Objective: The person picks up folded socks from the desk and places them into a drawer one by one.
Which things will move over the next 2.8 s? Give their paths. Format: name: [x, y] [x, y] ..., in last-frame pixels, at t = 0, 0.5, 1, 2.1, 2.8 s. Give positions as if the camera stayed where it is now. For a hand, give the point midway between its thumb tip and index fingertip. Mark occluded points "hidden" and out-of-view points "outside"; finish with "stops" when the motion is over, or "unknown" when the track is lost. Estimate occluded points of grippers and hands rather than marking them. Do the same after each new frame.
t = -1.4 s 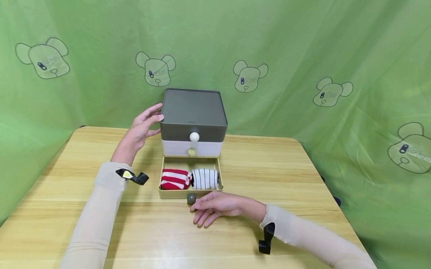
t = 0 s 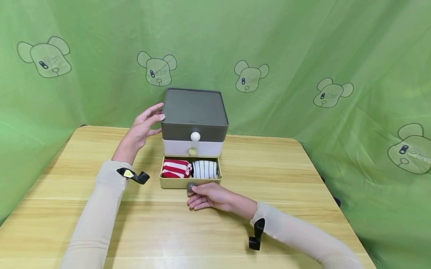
yellow drawer with dark knob: [191, 182] [192, 176] [192, 169] [192, 161] [192, 161]
right hand: [200, 192] [202, 185] [201, 177] [201, 169] [201, 169]

